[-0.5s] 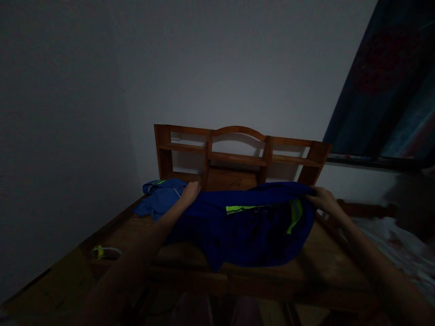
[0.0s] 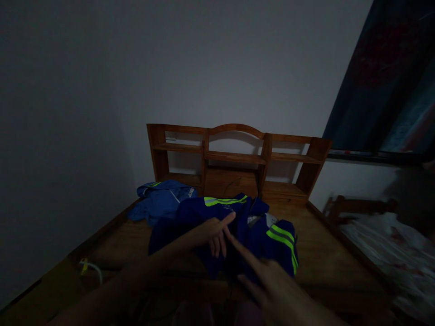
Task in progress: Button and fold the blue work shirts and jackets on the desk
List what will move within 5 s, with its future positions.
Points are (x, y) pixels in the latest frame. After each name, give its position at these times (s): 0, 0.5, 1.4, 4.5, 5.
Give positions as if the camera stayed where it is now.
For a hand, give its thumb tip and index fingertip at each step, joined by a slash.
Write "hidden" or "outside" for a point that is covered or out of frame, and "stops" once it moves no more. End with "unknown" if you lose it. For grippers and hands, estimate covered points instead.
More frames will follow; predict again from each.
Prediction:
dark blue work jacket with reflective stripes: (231, 231) (226, 257) hidden (238, 247) (241, 255)
left hand: (231, 216)/(229, 244) (223, 244)/(227, 241) unknown
right hand: (243, 276)/(235, 242) (246, 227)/(232, 202) unknown

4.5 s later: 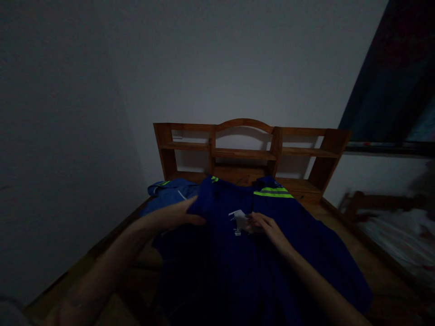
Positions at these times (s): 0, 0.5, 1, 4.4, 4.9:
dark blue work jacket with reflective stripes: (251, 249) (253, 256) (249, 261) stops
left hand: (204, 222)/(210, 201) (208, 251)/(201, 232) unknown
right hand: (257, 215)/(247, 216) (233, 194)/(239, 188) (250, 209)/(255, 195) unknown

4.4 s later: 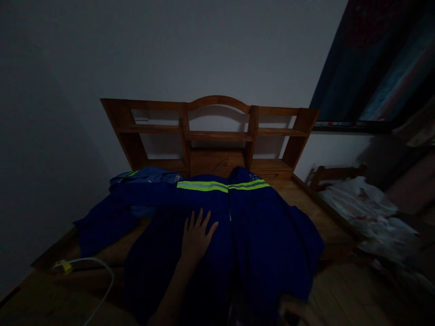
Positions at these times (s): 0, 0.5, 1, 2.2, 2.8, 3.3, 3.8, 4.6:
dark blue work jacket with reflective stripes: (228, 240) (225, 241) (228, 230) (226, 228) (215, 235) (221, 237) (224, 236) (223, 224)
left hand: (216, 227)/(212, 212) (211, 190)/(208, 185) unknown

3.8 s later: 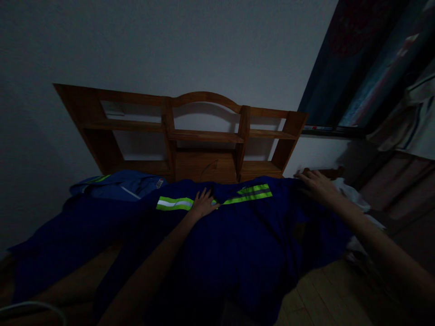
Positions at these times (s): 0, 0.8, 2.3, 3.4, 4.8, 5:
dark blue work jacket with reflective stripes: (214, 249) (213, 234) (217, 236) (216, 238) stops
left hand: (221, 205)/(217, 195) (216, 199)/(216, 198) (215, 204)/(215, 203) stops
right hand: (301, 188)/(297, 179) (227, 194)/(224, 191) (226, 206)/(222, 207) (224, 202)/(220, 200) (218, 207)/(219, 204) (217, 207)/(218, 204)

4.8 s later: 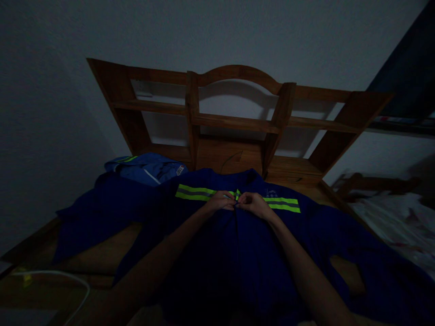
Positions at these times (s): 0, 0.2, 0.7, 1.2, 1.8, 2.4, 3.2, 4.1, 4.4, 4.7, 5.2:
dark blue work jacket with reflective stripes: (232, 243) (232, 243) (233, 243) (233, 243) (233, 242) (232, 243) (233, 219) (235, 230) (232, 232) (231, 236) (232, 239)
left hand: (239, 202)/(235, 198) (237, 204)/(234, 198) (239, 204)/(233, 200) (238, 207)/(234, 201) (240, 207)/(237, 202) (214, 193)/(209, 177) (197, 161)/(200, 157) (235, 211)/(235, 211) (235, 217)/(233, 212) (235, 217)/(233, 214) (236, 210)/(238, 213)
right hand: (238, 206)/(239, 203) (238, 207)/(239, 203) (241, 203)/(240, 203) (243, 203)/(241, 202) (243, 203)/(242, 203) (270, 194)/(278, 181) (276, 171)/(276, 166) (246, 214)/(241, 215) (244, 216)/(236, 213) (244, 218)/(239, 218) (246, 218)/(239, 219)

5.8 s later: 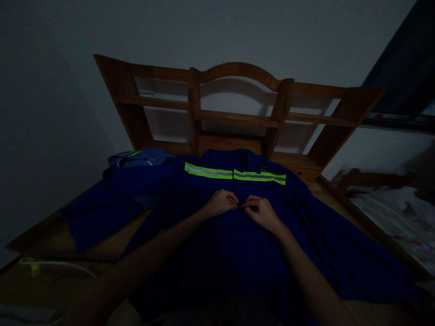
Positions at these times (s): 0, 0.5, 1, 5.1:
dark blue work jacket with reflective stripes: (235, 228) (233, 228) (234, 228) (225, 211)
right hand: (247, 208)/(241, 210) (257, 194)/(252, 195) (247, 206)/(240, 207) (239, 203)/(239, 205)

